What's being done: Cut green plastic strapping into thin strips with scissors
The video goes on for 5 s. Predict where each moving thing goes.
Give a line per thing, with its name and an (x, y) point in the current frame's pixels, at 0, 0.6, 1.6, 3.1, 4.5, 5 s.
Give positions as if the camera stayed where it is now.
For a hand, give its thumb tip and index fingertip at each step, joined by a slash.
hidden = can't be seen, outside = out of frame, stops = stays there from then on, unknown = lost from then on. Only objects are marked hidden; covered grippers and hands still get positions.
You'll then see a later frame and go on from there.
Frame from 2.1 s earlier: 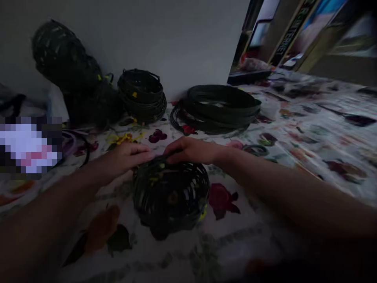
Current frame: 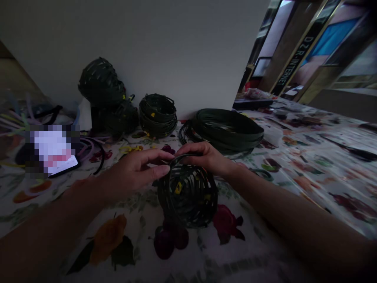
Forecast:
dark green woven basket: (187, 193) (179, 176) (177, 171) (179, 198) (179, 199) (181, 203)
left hand: (173, 168)/(176, 160) (173, 170)/(174, 147) (166, 170)/(161, 166) (165, 164)/(165, 163) (167, 163)/(169, 163) (167, 166)/(170, 166)
right hand: (182, 161)/(176, 157) (188, 150)/(181, 146) (193, 159)/(196, 159) (180, 164)/(171, 163) (185, 170)/(172, 165) (179, 172)/(172, 173)

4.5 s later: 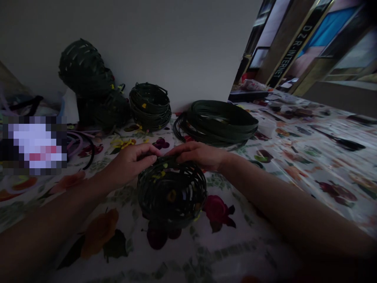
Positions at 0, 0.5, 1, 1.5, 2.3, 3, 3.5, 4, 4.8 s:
dark green woven basket: (172, 192) (174, 195) (174, 206) (169, 217) (160, 230) (164, 218) (164, 215) (163, 198) (168, 184)
left hand: (159, 156)/(162, 156) (159, 159)/(163, 159) (158, 162)/(160, 165) (152, 177)/(156, 178) (143, 187)/(149, 186) (146, 179)/(149, 183) (145, 180)/(146, 178) (142, 160)/(160, 153) (151, 164)/(160, 156)
right hand: (178, 162)/(165, 158) (171, 165)/(165, 166) (169, 171)/(164, 173) (168, 174)/(163, 178) (166, 178)/(157, 185) (169, 171)/(162, 177) (166, 173)/(162, 178) (166, 156)/(157, 159) (182, 126)/(176, 131)

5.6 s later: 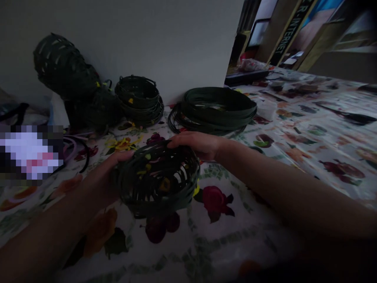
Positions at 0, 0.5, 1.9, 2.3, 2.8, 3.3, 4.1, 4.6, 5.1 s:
dark green woven basket: (158, 179) (163, 177) (156, 167) (155, 171) (164, 181) (166, 180) (162, 184) (150, 180) (148, 174)
left hand: (137, 155)/(145, 157) (141, 148)/(154, 151) (157, 161)/(147, 138) (157, 167)/(148, 141) (146, 157)/(151, 147) unknown
right hand: (167, 145)/(167, 149) (168, 140)/(163, 143) (151, 155)/(146, 154) (151, 158)/(149, 159) (154, 145)/(149, 145) (167, 154)/(170, 158) (167, 158)/(168, 161) (168, 162)/(168, 165) (162, 153)/(179, 170)

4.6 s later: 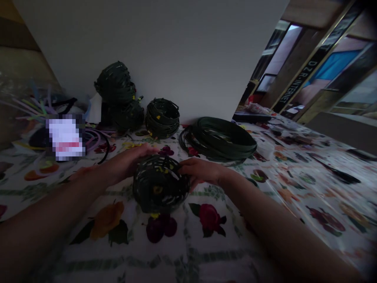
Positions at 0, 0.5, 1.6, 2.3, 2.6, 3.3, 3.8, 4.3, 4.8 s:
dark green woven basket: (161, 184) (162, 178) (159, 179) (158, 180) (158, 180) (159, 181) (156, 178) (152, 175) (145, 175)
left hand: (149, 144)/(159, 151) (164, 206)/(164, 189) unknown
right hand: (178, 172)/(177, 176) (176, 164)/(185, 182) (176, 165)/(185, 175) (177, 168)/(185, 176) (176, 167)/(182, 175) (173, 164)/(181, 174) (179, 151)/(175, 158) (165, 164)/(166, 149) (160, 164)/(163, 148)

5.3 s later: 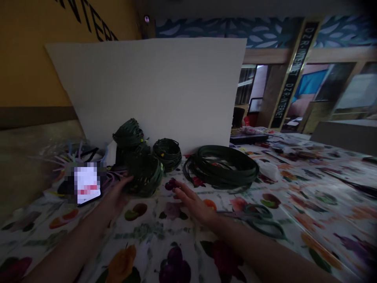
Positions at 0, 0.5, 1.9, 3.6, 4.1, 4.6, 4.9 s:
dark green woven basket: (143, 175) (154, 181) (130, 143) hidden (120, 127) stops
left hand: (135, 180)/(137, 175) (133, 180)/(134, 179) (120, 145)/(123, 141) unknown
right hand: (176, 188)/(174, 182) (173, 194)/(170, 190) (170, 206)/(173, 219) (168, 209)/(166, 215) (168, 209)/(166, 217) (169, 214)/(166, 216) (175, 208)/(171, 208)

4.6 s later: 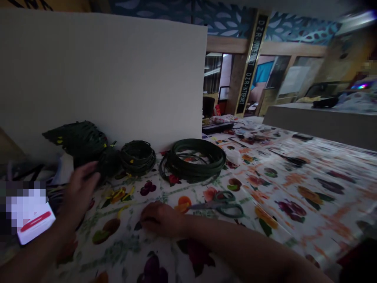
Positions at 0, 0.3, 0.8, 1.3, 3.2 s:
right hand: (144, 225)/(141, 228) (149, 218)/(145, 218) (168, 175)/(167, 173) (180, 162)/(178, 159) unknown

